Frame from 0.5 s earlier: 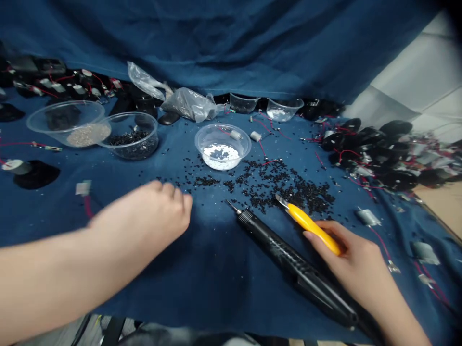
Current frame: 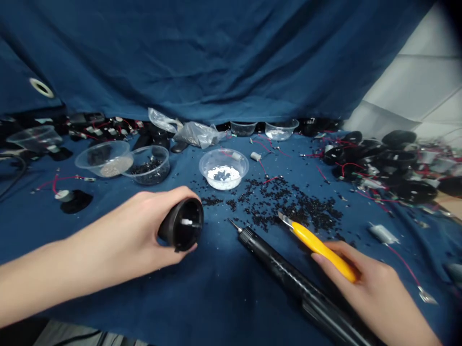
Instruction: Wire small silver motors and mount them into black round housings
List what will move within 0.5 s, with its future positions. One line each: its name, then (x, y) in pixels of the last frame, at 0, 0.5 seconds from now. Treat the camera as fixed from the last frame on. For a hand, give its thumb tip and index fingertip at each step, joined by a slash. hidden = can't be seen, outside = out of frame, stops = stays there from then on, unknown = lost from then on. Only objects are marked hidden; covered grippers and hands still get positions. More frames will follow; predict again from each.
black round housing: (183, 224) (180, 252)
left hand: (187, 232)/(195, 215) (194, 286)/(204, 248)

